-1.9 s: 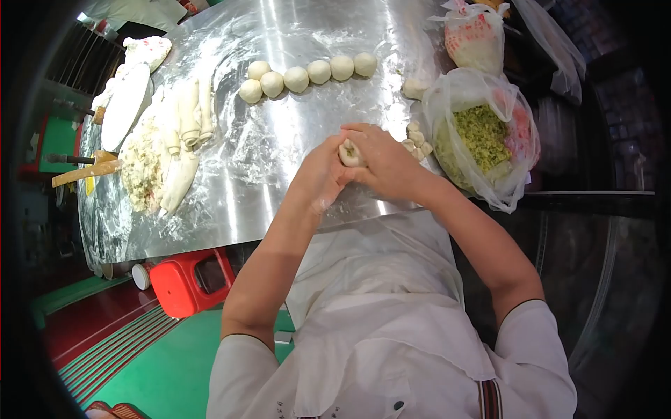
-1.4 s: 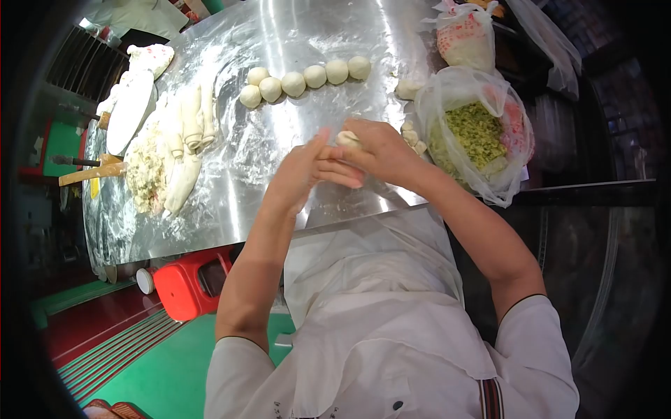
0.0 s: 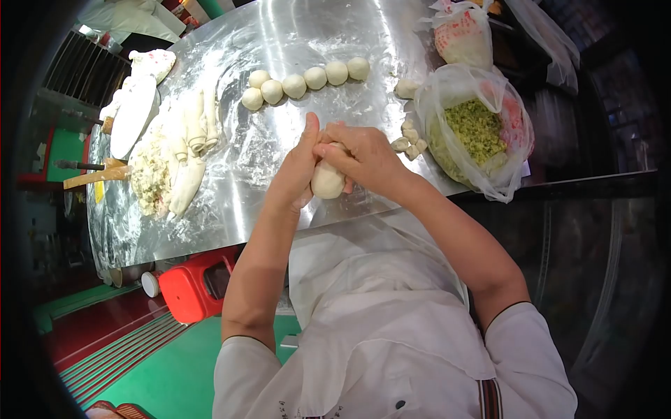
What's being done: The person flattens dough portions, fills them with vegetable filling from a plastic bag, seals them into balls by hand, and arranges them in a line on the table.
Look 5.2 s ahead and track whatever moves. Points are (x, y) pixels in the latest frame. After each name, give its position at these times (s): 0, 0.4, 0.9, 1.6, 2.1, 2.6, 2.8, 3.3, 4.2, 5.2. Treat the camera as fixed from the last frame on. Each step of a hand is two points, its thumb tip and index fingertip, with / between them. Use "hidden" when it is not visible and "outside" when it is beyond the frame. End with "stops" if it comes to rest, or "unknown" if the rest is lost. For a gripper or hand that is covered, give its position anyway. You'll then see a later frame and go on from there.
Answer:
filled dough ball: (328, 178) (310, 173) (289, 113) (280, 72) stops
left hand: (310, 114)/(353, 136) (303, 133)/(329, 161) (266, 103)/(267, 98) (255, 76)/(249, 67) (409, 99)/(415, 82) (344, 167)/(341, 148) (362, 171)/(360, 145) (406, 126)/(391, 95) (448, 99)/(437, 107) (367, 163)/(368, 135)
right hand: (318, 153)/(329, 153) (365, 125)/(371, 123) (288, 120)/(284, 93) (338, 100)/(331, 83) (396, 146)/(399, 137) (399, 147)/(399, 140) (404, 149)/(403, 140) (535, 163)/(522, 162) (538, 148)/(543, 137) (459, 140)/(453, 119)

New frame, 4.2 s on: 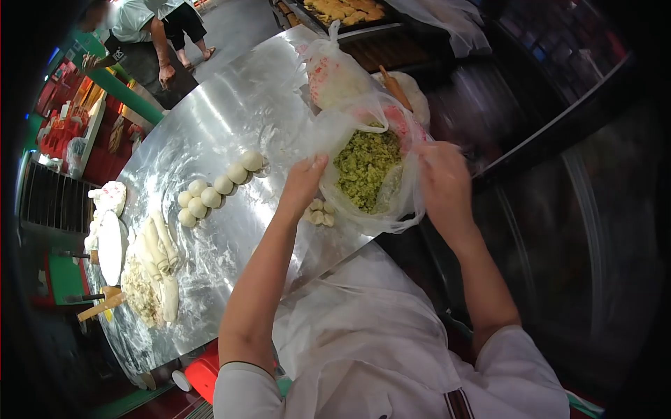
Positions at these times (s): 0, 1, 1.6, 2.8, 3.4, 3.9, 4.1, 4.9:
dough portion: hidden hidden (285, 204) (344, 159) (332, 161) (286, 210) (270, 221) (267, 225)
left hand: (324, 158)/(324, 166) (283, 245)/(273, 222) (287, 197)/(295, 197) (356, 153)/(355, 147) (334, 156)/(340, 151) (257, 209)/(276, 202) (255, 229)/(266, 218) (236, 228)/(268, 229)
right hand: (421, 165)/(423, 148) (357, 186)/(344, 168) (366, 171)/(362, 151) (373, 157)/(368, 141) (362, 160)/(361, 146) (267, 234)/(259, 202) (252, 234)/(243, 219) (252, 244)/(257, 225)

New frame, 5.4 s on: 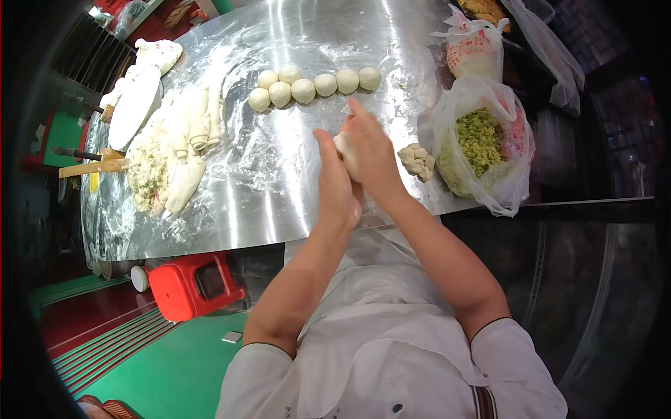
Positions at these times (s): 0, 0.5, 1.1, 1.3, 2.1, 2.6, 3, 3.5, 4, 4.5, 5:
dough portion: (347, 155) (356, 193) (328, 181) (329, 169) (311, 69) stops
log of dough: (185, 184) (185, 184) (185, 184) (185, 184) (194, 173) (289, 162) (285, 168) (332, 178) (328, 176) (309, 164) (305, 164)
torn dough portion: hidden hidden hidden hidden hidden hidden hidden hidden (334, 118) (376, 114) (376, 114)
left hand: (315, 130)/(355, 120) (348, 137)/(375, 165) (303, 151)/(334, 160) (298, 151)/(319, 150) (200, 178)/(191, 170) (291, 164)/(272, 138) (292, 182)/(283, 159) (315, 141)/(346, 154) (316, 142)/(331, 155) (296, 122)/(316, 134) (297, 133)/(314, 153)
right hand: (356, 123)/(346, 110) (353, 169)/(353, 171) (367, 165)/(360, 147) (319, 174)/(309, 146) (325, 128)/(315, 105) (344, 176)/(332, 150) (297, 177)/(289, 153) (319, 168)/(324, 151) (329, 127)/(339, 114) (297, 167)/(310, 146) (323, 125)/(332, 108)

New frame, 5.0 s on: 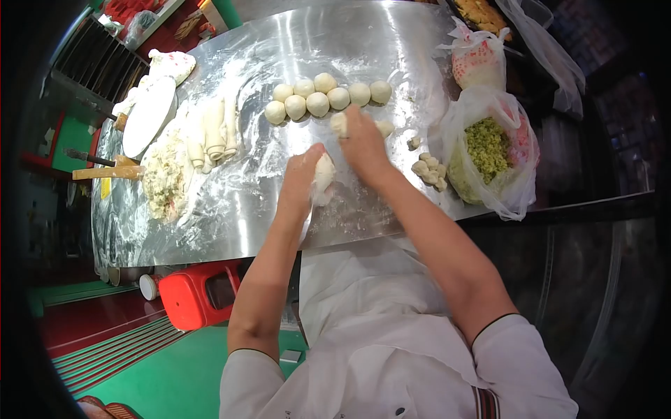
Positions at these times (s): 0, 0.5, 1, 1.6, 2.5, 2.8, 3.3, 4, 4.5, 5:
log of dough: (323, 174) (323, 152) (321, 148) (349, 182) (312, 211) (312, 203) (312, 190) (374, 174) (382, 172) (462, 163)
torn dough portion: (340, 125) (356, 125) stops
small dough scrap: (414, 142) (414, 142) (414, 142) (414, 142) hidden hidden hidden (407, 163) (418, 160) (419, 156)
left hand: (315, 143)/(331, 163) (355, 243)/(354, 210) (299, 163)/(305, 157) (338, 161)/(360, 167) (320, 216)/(314, 192) (342, 190)/(336, 161) (319, 193)/(316, 189) (382, 173)/(384, 158) (390, 166)/(392, 156) (471, 154)/(471, 147)
right hand: (338, 137)/(347, 120) (358, 166)/(358, 155) (317, 158)/(331, 152) (338, 184)/(348, 165) (387, 183)/(387, 171) (384, 198)/(386, 189) (429, 153)/(427, 149) (419, 169)/(417, 162) (436, 172)/(434, 166) (467, 167)/(472, 151)

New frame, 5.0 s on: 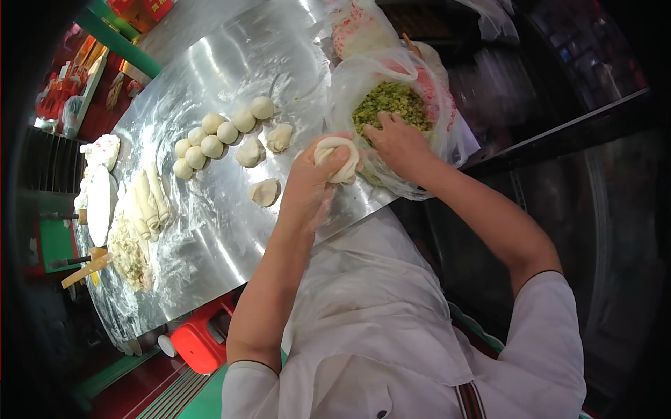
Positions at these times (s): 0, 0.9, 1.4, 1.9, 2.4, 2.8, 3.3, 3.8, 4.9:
log of dough: (337, 158) (378, 110) (365, 122) (370, 116) (366, 118) (340, 134) (291, 158) (267, 184) (266, 197)
left hand: (339, 147)/(347, 134) (395, 111)/(393, 110) (373, 121)/(372, 107) (358, 99)/(371, 97) (356, 106)/(368, 104) (331, 117)/(349, 115) (271, 144)/(292, 136) (267, 186)/(279, 172) (264, 192)/(276, 179)
right hand: (371, 148)/(371, 128) (395, 123)/(393, 107) (406, 121)/(396, 111) (406, 129)/(400, 101) (361, 146)/(368, 92) (342, 153)/(339, 101) (295, 184)/(289, 126) (268, 205)/(254, 165) (263, 200)/(252, 176)

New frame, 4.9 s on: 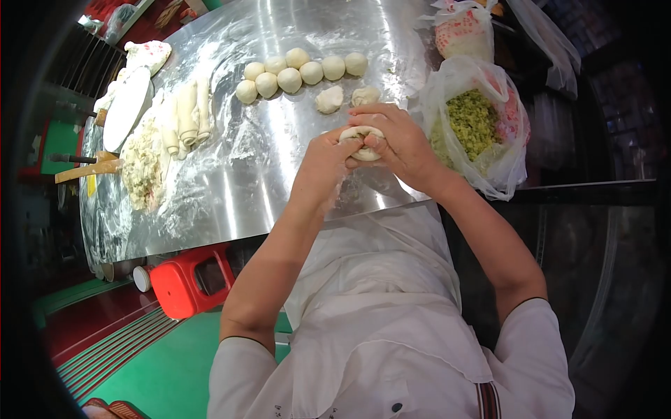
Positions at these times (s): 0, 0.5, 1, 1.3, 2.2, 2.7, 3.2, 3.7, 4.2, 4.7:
log of dough: (363, 144) (352, 138) (351, 134) (303, 144) (327, 178) (300, 100) hidden hidden hidden (322, 52)
torn dough portion: (329, 100) (329, 100) (329, 100) (329, 100) (329, 100) (329, 100) (329, 100) (303, 118) (283, 155) (268, 187)
left hand: (364, 138)/(374, 132) (333, 121)/(360, 126) (328, 115)/(368, 151) (280, 107)/(320, 93) (312, 116)/(347, 149) (301, 73)/(316, 79) (333, 39)/(321, 42) (312, 130)/(307, 100) (301, 174)/(294, 146) (271, 189)/(263, 165)
right hand: (364, 145)/(357, 118) (348, 148)/(351, 127) (342, 147)/(354, 134) (304, 132)/(314, 101) (322, 155)/(327, 152) (368, 148)/(372, 146) (371, 155)/(376, 150) (372, 163)/(372, 156) (352, 174)/(353, 167) (466, 118)/(471, 108)

